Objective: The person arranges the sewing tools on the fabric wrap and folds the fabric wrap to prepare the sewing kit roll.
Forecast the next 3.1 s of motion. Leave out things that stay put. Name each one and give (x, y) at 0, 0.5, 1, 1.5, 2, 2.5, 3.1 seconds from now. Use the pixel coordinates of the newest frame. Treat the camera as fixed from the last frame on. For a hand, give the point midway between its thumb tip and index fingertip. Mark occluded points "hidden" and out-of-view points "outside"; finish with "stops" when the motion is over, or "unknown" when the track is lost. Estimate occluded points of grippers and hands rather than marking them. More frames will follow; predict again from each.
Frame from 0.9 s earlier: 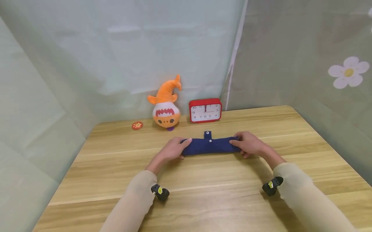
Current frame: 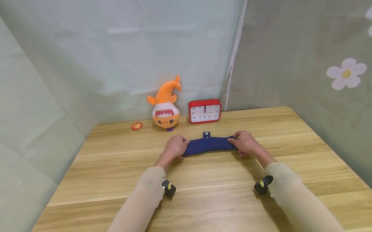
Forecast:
left hand: (181, 142) (180, 144) (180, 143) (200, 140) stops
right hand: (225, 141) (225, 141) (226, 139) (226, 140) (225, 138) (206, 130) (203, 133)

